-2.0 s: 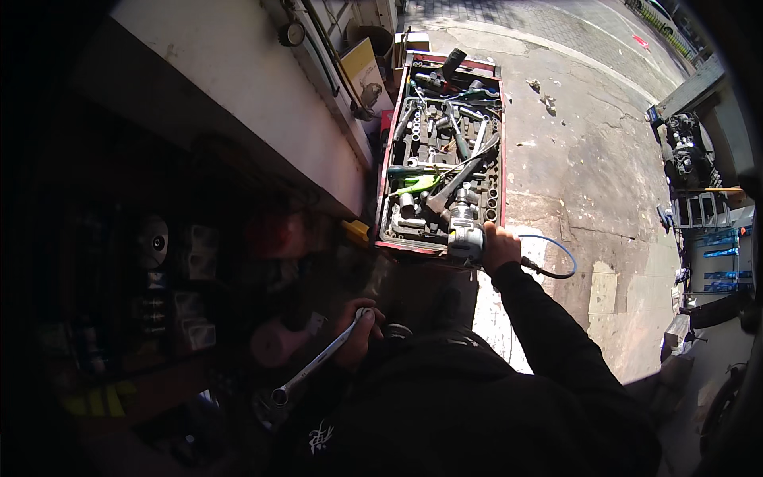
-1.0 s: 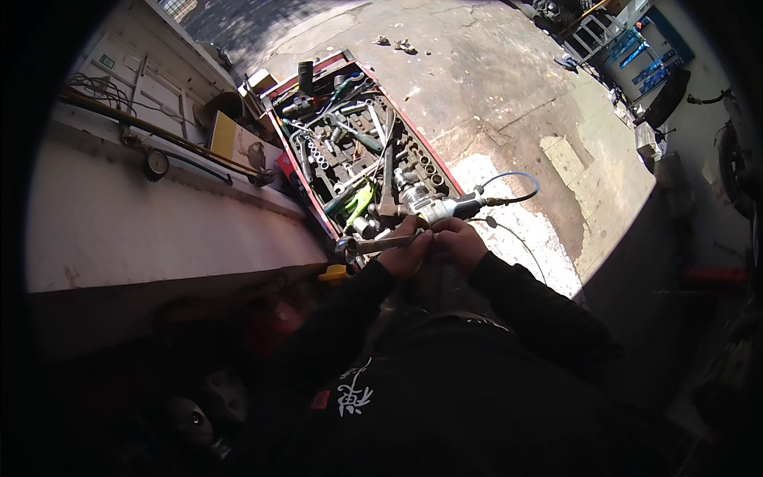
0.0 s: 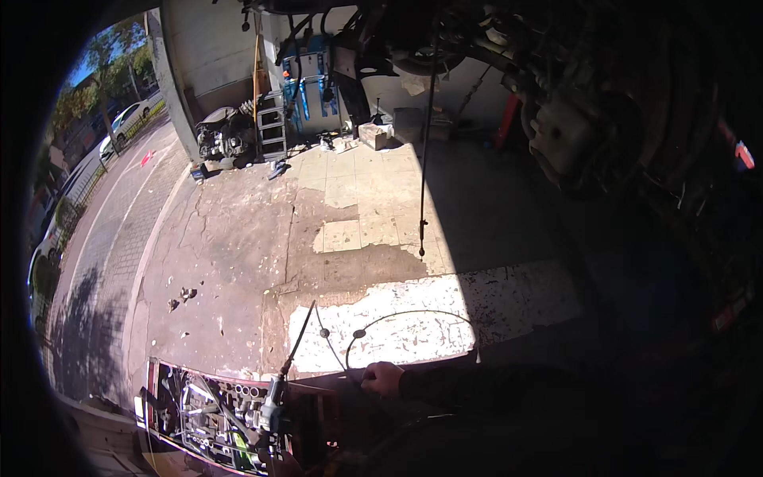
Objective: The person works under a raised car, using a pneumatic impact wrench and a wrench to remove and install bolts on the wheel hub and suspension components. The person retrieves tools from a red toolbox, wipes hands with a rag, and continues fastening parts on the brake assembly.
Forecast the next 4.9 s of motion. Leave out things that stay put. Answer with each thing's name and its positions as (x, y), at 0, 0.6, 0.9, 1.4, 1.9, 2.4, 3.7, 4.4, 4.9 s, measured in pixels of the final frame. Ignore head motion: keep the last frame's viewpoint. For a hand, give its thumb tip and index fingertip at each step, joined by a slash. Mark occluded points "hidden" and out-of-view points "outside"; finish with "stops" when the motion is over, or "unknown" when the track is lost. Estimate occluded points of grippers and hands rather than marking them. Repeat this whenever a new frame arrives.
left hand: (291, 437)/(276, 437) (483, 334)/(482, 325) (534, 309)/(532, 302) (546, 253)/(545, 249) (599, 130)/(609, 103) (610, 139)/(611, 110) (607, 166)/(604, 141) (329, 447)/(323, 445) (253, 456)/(250, 456)
right hand: (365, 386)/(368, 381) (641, 276)/(641, 271) (676, 214)/(679, 214) (650, 232)/(651, 226) (600, 88)/(596, 73) (599, 69)/(590, 65) (597, 250)/(599, 243) (332, 380)/(309, 374) (289, 395)/(276, 397)

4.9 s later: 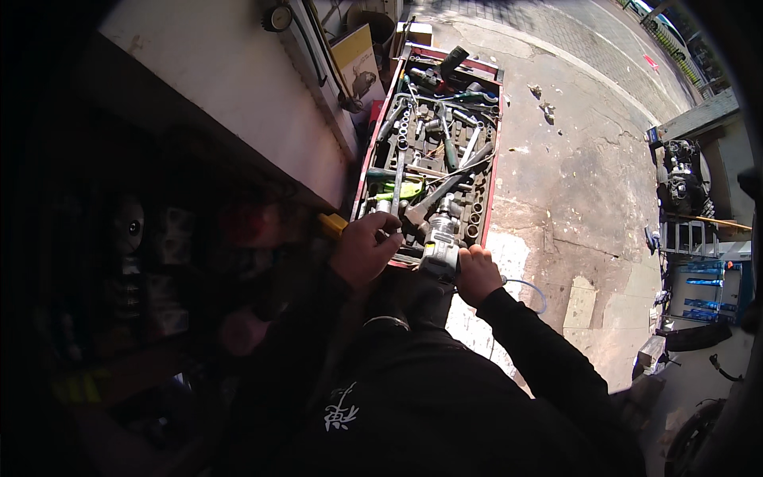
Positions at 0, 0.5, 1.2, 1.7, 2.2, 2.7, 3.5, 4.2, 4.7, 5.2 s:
silver pneumatic impact wrench: (442, 247) (442, 253) (443, 255) (442, 257) (441, 256) (440, 263) (464, 280) (473, 288) (457, 262) (449, 244)
long dark-handled screwdriver: (387, 174) (397, 176) (414, 178) (425, 170) stops
left hand: (398, 235)/(396, 224) (382, 193)/(384, 175) (410, 216)/(402, 207) (390, 170)/(388, 164) (448, 186)/(442, 169) (435, 193)/(431, 183) (451, 255)/(449, 250) (465, 260)/(464, 260) (405, 219)/(408, 190) (397, 219)/(401, 194)
right hand: (462, 274)/(462, 254) (459, 281)/(465, 251) (462, 286)/(466, 257) (461, 286)/(463, 259) (459, 287)/(462, 264) (456, 292)/(461, 277) (471, 315)/(481, 296) (481, 324)/(491, 307) (471, 297)/(479, 280) (467, 272)/(473, 254)

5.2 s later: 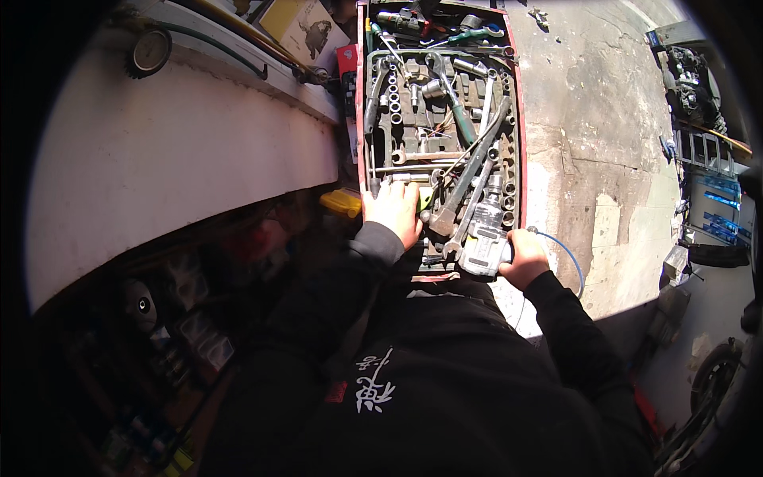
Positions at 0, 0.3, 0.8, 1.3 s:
green-handled pliers: (466, 36) (466, 36) (466, 36) (484, 50)
left hand: (417, 219)/(413, 187) (413, 174)/(411, 156) (438, 52)/(418, 37) (463, 65)/(458, 42)

